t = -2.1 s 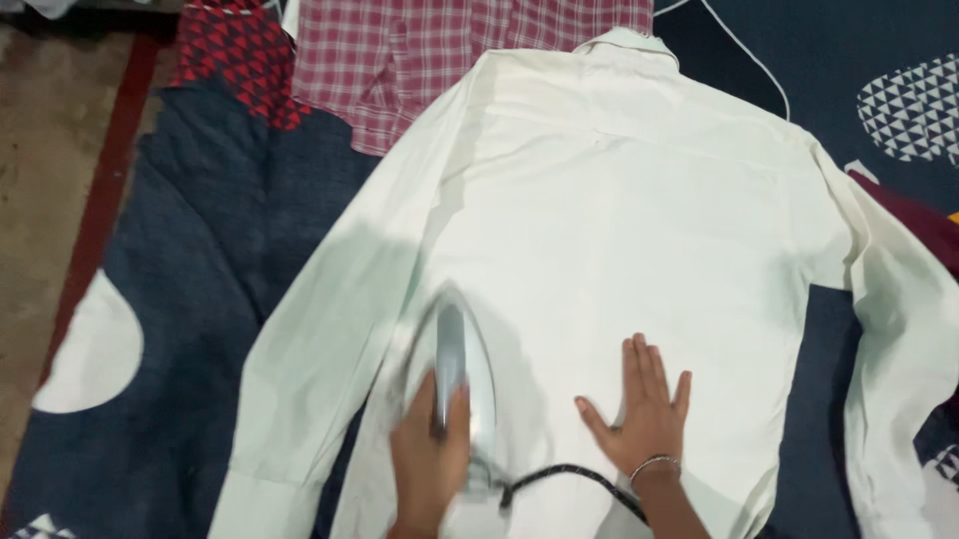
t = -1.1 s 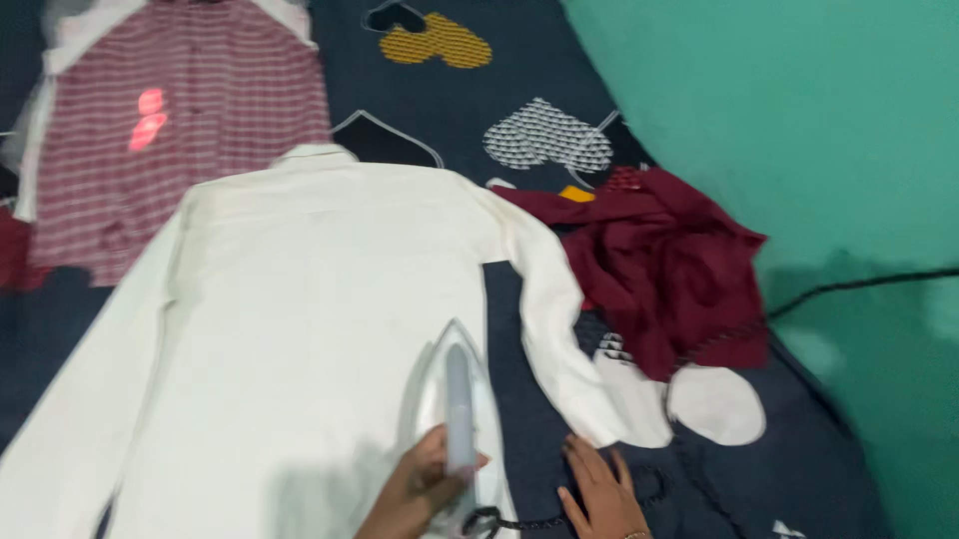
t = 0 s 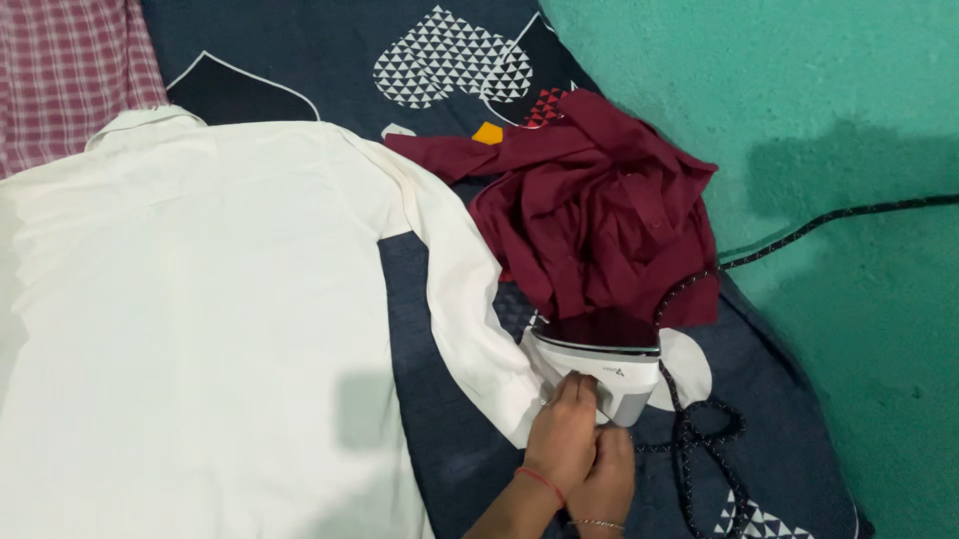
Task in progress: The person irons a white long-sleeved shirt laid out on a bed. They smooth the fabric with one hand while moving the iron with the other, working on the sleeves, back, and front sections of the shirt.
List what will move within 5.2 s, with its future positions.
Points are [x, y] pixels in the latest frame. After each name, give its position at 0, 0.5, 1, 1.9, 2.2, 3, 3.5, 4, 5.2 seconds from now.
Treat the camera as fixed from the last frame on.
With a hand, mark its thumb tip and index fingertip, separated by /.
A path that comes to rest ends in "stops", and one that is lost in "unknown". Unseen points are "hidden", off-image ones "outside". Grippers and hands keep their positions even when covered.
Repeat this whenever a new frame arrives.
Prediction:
white long-sleeved shirt: [202, 359] [212, 388] [184, 415] [205, 396] [108, 322] outside [53, 312] [98, 185] [348, 293]
left hand: [587, 426]/[587, 388] [496, 406]/[484, 362] [343, 369]/[316, 336] outside unknown
right hand: [572, 445]/[589, 441] [477, 327]/[498, 296] [344, 331]/[346, 304] [243, 327]/[236, 289] [123, 391]/[148, 343] unknown

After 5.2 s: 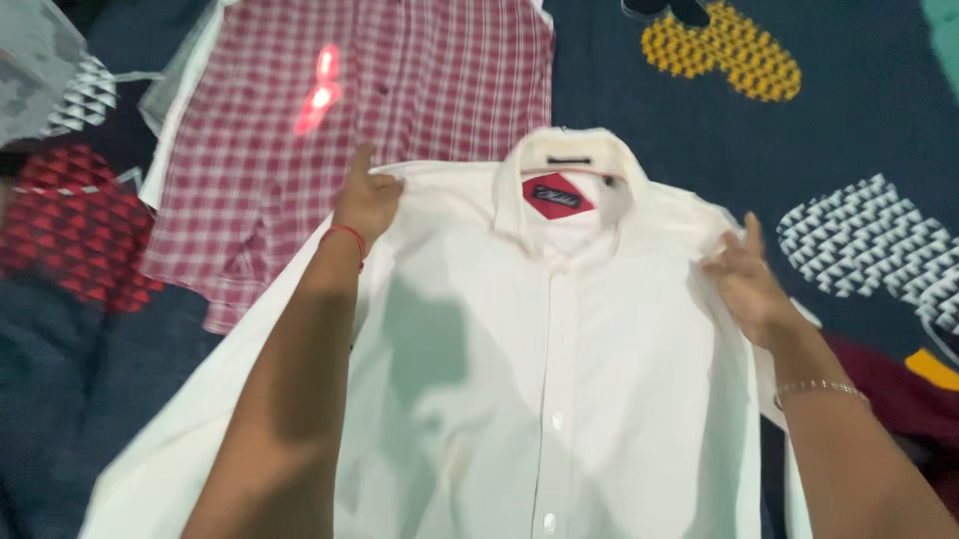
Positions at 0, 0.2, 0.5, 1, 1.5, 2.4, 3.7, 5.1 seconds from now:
white long-sleeved shirt: [551, 412] [555, 405] [533, 402] [528, 409] [557, 407] [567, 405] [557, 410] [538, 516]
left hand: [398, 179]/[373, 149] [447, 233]/[426, 184] [693, 473]/[687, 457] outside/[759, 533] [361, 495]/[322, 476] [332, 338]/[307, 365] [354, 492]/[332, 458] outside
right hand: [718, 250]/[735, 226] [742, 281]/[750, 256] [822, 369]/[841, 365] [859, 331]/[866, 314] [471, 499]/[510, 436] [432, 526]/[435, 457] outside/[437, 460] outside

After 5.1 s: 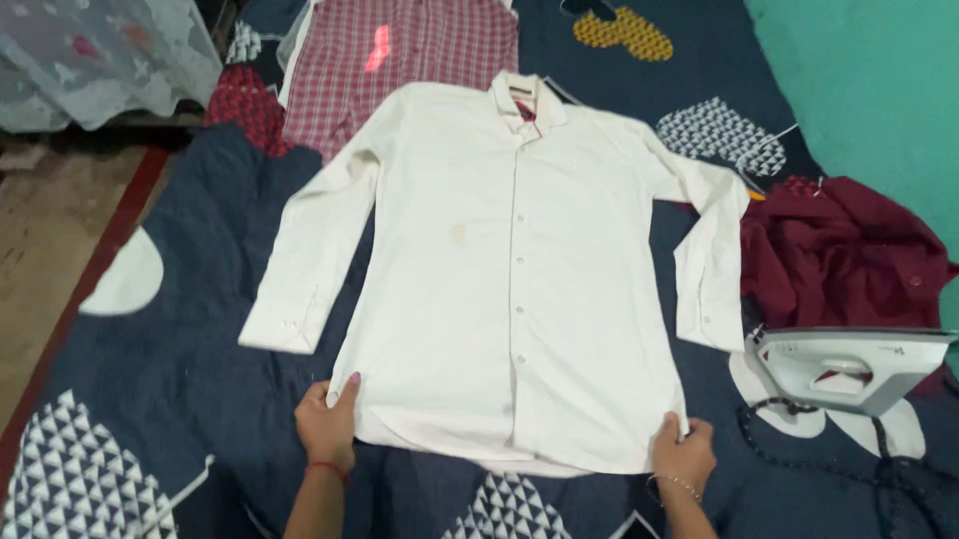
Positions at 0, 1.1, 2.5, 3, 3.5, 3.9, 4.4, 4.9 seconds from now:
white and grey electric iron: [847, 367] [847, 367] [729, 445] [666, 411] [665, 373] [614, 324] [603, 391] [682, 470]
left hand: [357, 377]/[349, 384] [419, 461]/[418, 489] [582, 410]/[581, 370] [567, 420]/[546, 365] [575, 418]/[558, 354] [556, 404]/[534, 351] [538, 400]/[534, 354] [543, 411]/[529, 369]
right hand: [671, 416]/[688, 425] [590, 478]/[583, 494] [716, 426]/[725, 444] [664, 381]/[683, 394] [663, 350]/[677, 369] [604, 305]/[627, 318] [602, 372]/[622, 388] [689, 432]/[716, 456]

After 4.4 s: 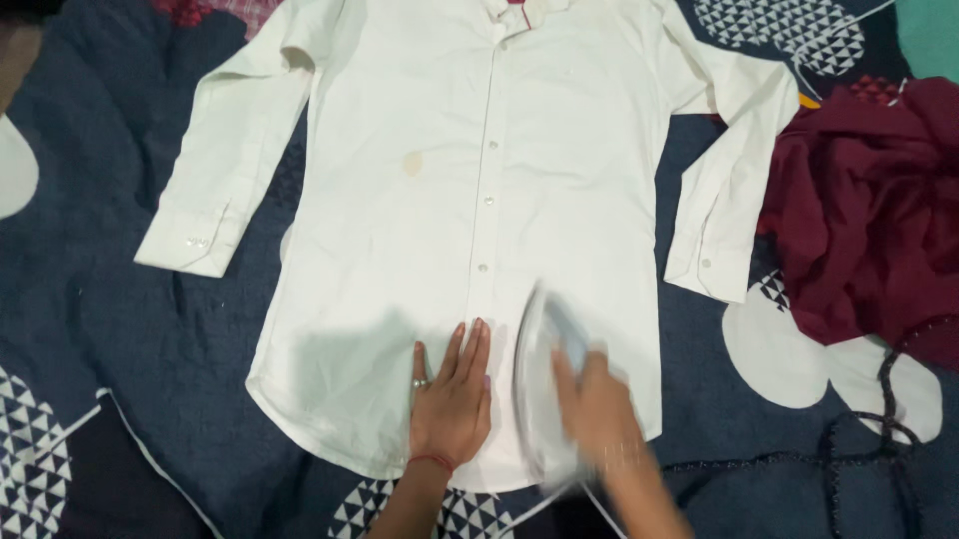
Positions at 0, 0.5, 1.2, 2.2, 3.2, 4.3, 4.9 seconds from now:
white and grey electric iron: [551, 386] [639, 475] [536, 342] [522, 487] [398, 241] [268, 301] [410, 175]
left hand: [484, 384]/[483, 331] [488, 396]/[478, 346] [429, 420]/[404, 356] [444, 434]/[424, 395] [422, 226]/[428, 236] [287, 291]/[292, 290] [432, 157]/[435, 166]
right hand: [560, 357]/[585, 374] [656, 431]/[685, 454] [542, 306]/[566, 329] [527, 445]/[545, 473] [476, 317]/[487, 275] [453, 342]/[489, 282] [474, 329]/[481, 289]

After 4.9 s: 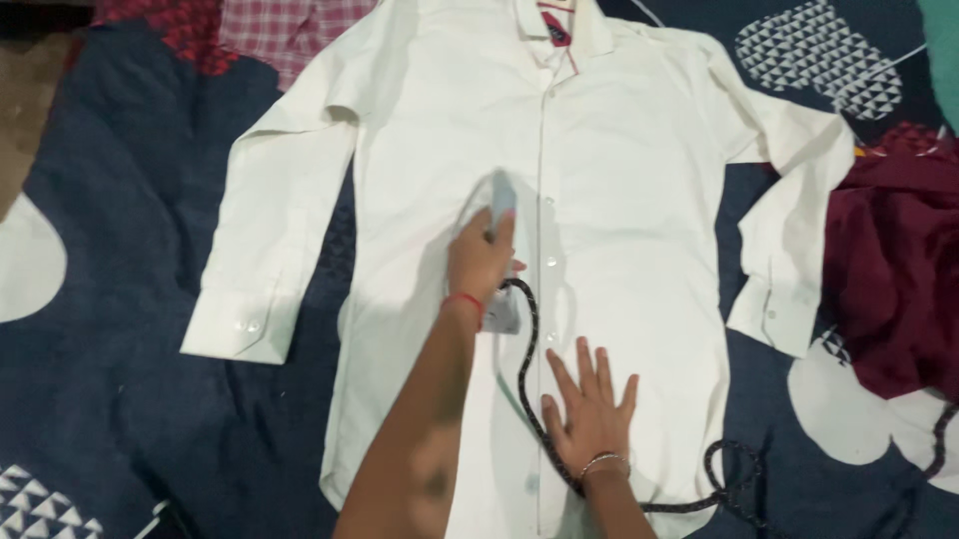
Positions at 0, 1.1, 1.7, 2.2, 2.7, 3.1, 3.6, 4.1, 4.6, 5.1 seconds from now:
white and grey electric iron: [491, 247] [444, 221] [398, 198] [487, 145] [515, 190] [500, 83] [483, 76] [434, 113] [423, 180] [588, 199]
white long-sleeved shirt: [542, 269] [542, 269] [542, 269] [542, 269] [542, 269] [559, 204] [578, 199] [576, 209] [564, 210] [521, 241]
left hand: [515, 227]/[511, 230] [462, 211]/[457, 217] [413, 200]/[405, 202] [508, 150]/[493, 146] [453, 60]/[436, 36] [409, 4]/outside [378, 35]/[376, 42] [371, 56]/[351, 53] [367, 74]/[361, 72] [534, 175]/[520, 135]
right hand: [549, 398]/[554, 353] [547, 249]/[550, 217] [554, 202]/[567, 163] [554, 190]/[556, 160] [527, 175]/[527, 194] [510, 59]/[513, 72] [491, 44]/[488, 69] [442, 96]/[440, 112] [441, 159]/[441, 166] [608, 179]/[608, 187]

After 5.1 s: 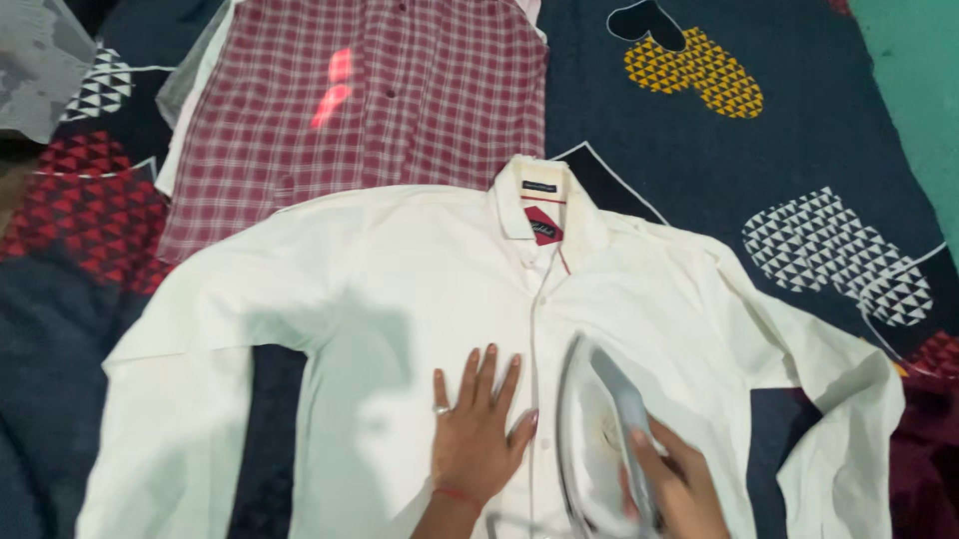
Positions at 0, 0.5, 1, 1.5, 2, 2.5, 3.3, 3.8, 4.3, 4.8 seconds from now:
white and grey electric iron: [605, 437] [640, 432] [679, 445] [704, 397] [718, 392] [622, 499] [682, 538] [669, 532] outside outside
left hand: [537, 417]/[520, 363] [552, 454]/[558, 409] [551, 452]/[562, 405] [555, 453]/[563, 404] [579, 516]/[571, 461] outside/[546, 485] outside/[549, 487] outside/[552, 488] outside/[561, 487] outside
right hand: [631, 421]/[629, 416] [660, 406]/[658, 405] [702, 416]/[709, 410] [739, 391]/[734, 388] [741, 380]/[731, 368] [644, 497]/[647, 470] outside/[703, 522] outside/[698, 523] outside outside

